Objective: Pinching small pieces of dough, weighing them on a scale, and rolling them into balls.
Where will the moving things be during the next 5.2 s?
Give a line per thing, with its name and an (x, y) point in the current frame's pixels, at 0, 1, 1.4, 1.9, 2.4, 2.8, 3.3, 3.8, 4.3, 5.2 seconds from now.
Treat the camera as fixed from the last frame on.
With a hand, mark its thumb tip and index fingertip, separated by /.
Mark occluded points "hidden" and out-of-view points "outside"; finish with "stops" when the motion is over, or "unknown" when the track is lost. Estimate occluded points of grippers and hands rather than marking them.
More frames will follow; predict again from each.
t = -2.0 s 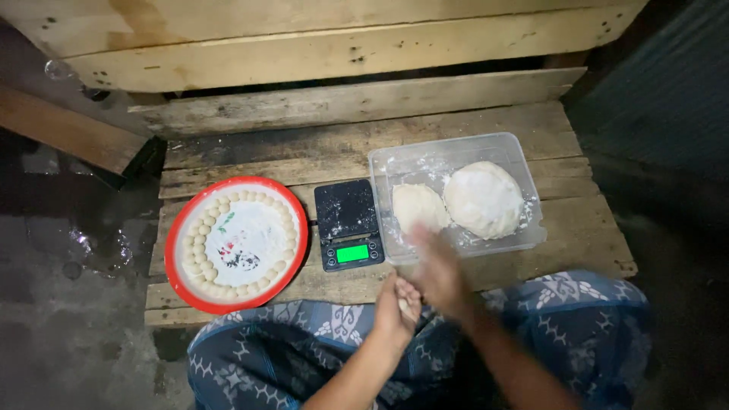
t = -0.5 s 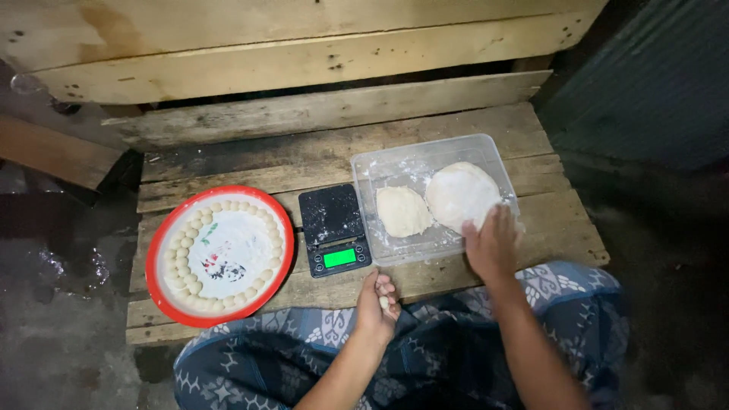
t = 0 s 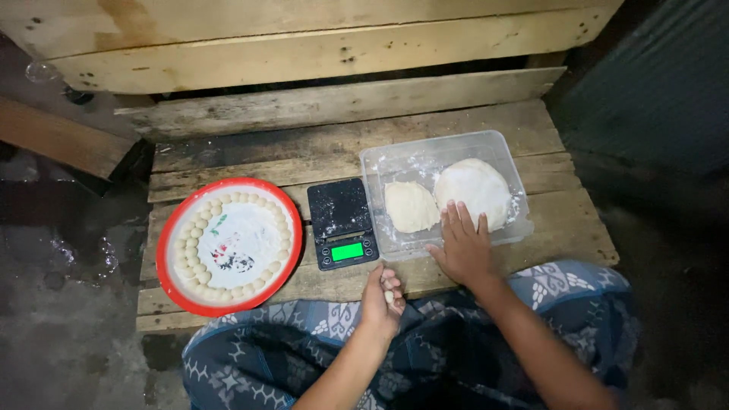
left hand: (380, 265)/(390, 273) (388, 311)/(391, 280) (391, 299)/(392, 273) (402, 278)/(416, 264) (381, 278)/(393, 286) (270, 245)/(282, 241) (219, 285)/(218, 277) (219, 294)/(217, 287) (386, 292)/(389, 286) (426, 307)/(420, 267)
right hand: (427, 248)/(443, 211) (388, 294)/(398, 258) (386, 298)/(395, 259) (396, 300)/(406, 256) (405, 323)/(409, 271) (412, 292)/(413, 248) (391, 283)/(390, 257) (390, 278)/(392, 253) (416, 241)/(413, 224) (410, 239)/(406, 216)

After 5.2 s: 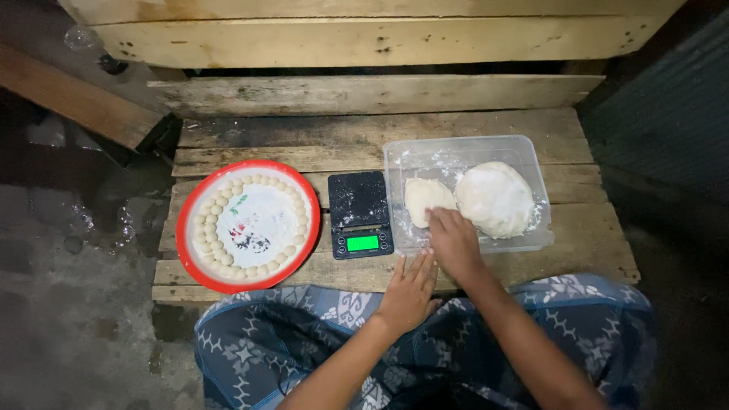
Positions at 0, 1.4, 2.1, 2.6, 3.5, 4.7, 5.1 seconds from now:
small dough piece: hidden (457, 226) (359, 209) (360, 209) (360, 209) (370, 205) (403, 241)
left hand: (440, 305)/(438, 265) (430, 288)/(437, 267) (436, 289)/(440, 271) (443, 297)/(450, 282) (367, 227)/(362, 229) (363, 209)/(354, 193) (402, 238)/(402, 237)
right hand: (430, 236)/(428, 213) (471, 224)/(487, 200) (362, 202)/(359, 193) (435, 234)/(433, 225) (436, 228)/(440, 220) (368, 212)/(375, 199) (399, 248)/(398, 239)

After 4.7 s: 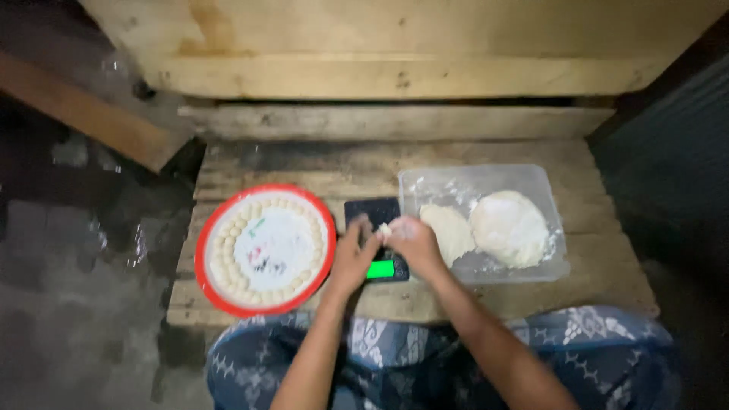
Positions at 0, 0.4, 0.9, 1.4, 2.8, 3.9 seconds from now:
small dough piece: (385, 230) (417, 267) (412, 293) (424, 280) hidden (378, 230)
left hand: (379, 235)/(369, 218) (416, 264)/(416, 263) (419, 289)/(420, 288) (423, 276)/(420, 283) (411, 280)/(400, 233) (338, 223)/(347, 222)
right hand: (383, 237)/(390, 224) (414, 275)/(413, 265) (421, 290)/(422, 289) (426, 282)/(422, 271) (411, 261)/(394, 256) (438, 244)/(449, 243)

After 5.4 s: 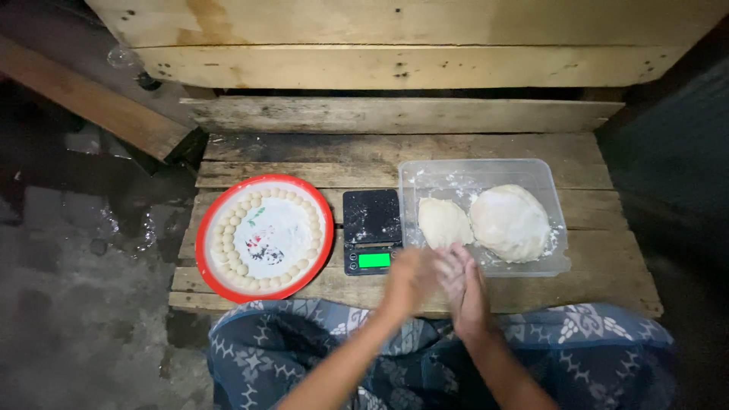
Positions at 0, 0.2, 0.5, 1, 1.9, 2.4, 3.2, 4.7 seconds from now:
small dough piece: hidden (460, 296) hidden hidden hidden (441, 322) (416, 329) hidden
left hand: (434, 268)/(428, 262) (459, 314)/(458, 278) (442, 295)/(455, 260) (414, 299)/(443, 264) (413, 316)/(432, 281) (428, 301)/(456, 285) (401, 291)/(425, 287) (257, 285)/(263, 265)
right hand: (464, 256)/(452, 245) (453, 267)/(438, 264) (458, 326)/(454, 276) (432, 405)/(436, 317) (431, 376)/(435, 311) (443, 321)/(457, 272) (420, 364)/(430, 302) (408, 309)/(419, 276)

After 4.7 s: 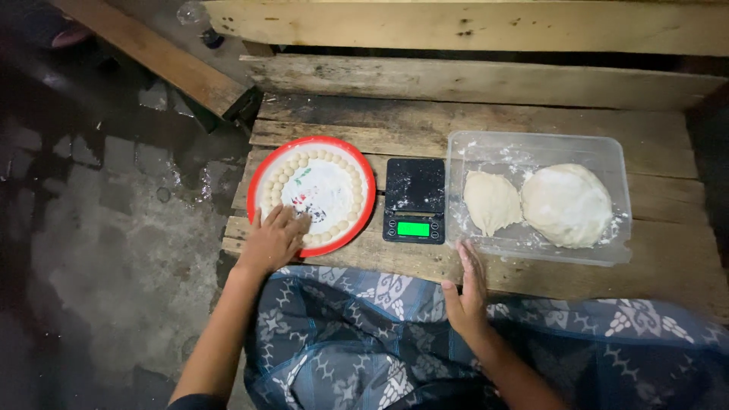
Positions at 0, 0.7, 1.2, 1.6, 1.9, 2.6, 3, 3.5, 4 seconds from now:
left hand: (300, 241)/(306, 223) (448, 282)/(451, 273) (474, 275)/(480, 262) (475, 275)/(480, 262) (476, 276)/(479, 263) (474, 278)/(480, 260) (473, 281)/(481, 257) (490, 257)/(498, 220) (499, 257)/(505, 218)
right hand: (445, 280)/(460, 248) (475, 239)/(503, 233) (502, 215)/(507, 212) (487, 230)/(484, 225) (484, 231)/(484, 211) (485, 224)/(486, 218) (492, 237)/(489, 236) (505, 224)/(512, 218) (513, 229)/(513, 222)

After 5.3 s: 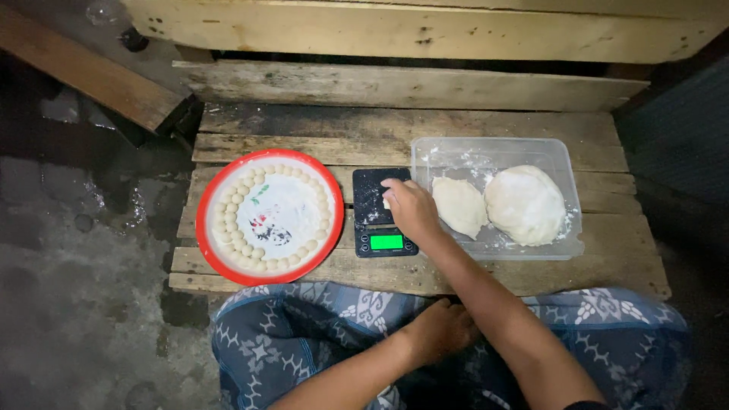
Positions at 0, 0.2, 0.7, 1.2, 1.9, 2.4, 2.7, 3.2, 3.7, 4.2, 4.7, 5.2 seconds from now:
left hand: (459, 337)/(483, 324) (463, 337)/(480, 329) (459, 333)/(466, 333) (467, 308)/(464, 308) (468, 250)/(476, 227) (444, 322)/(449, 317) (460, 322)/(466, 318) (451, 311)/(453, 311) (445, 304)/(449, 304) (379, 215)/(374, 214) (375, 217)/(373, 205) (380, 207)/(377, 196)
right hand: (388, 196)/(384, 184) (395, 191)/(389, 182) (480, 234)/(482, 224) (471, 235)/(474, 223) (479, 239)/(481, 237) (450, 216)/(438, 213) (385, 197)/(389, 202) (453, 223)/(452, 210) (488, 251)/(492, 235) (474, 249)/(482, 240) (467, 252)/(472, 256) (420, 213)/(417, 202)

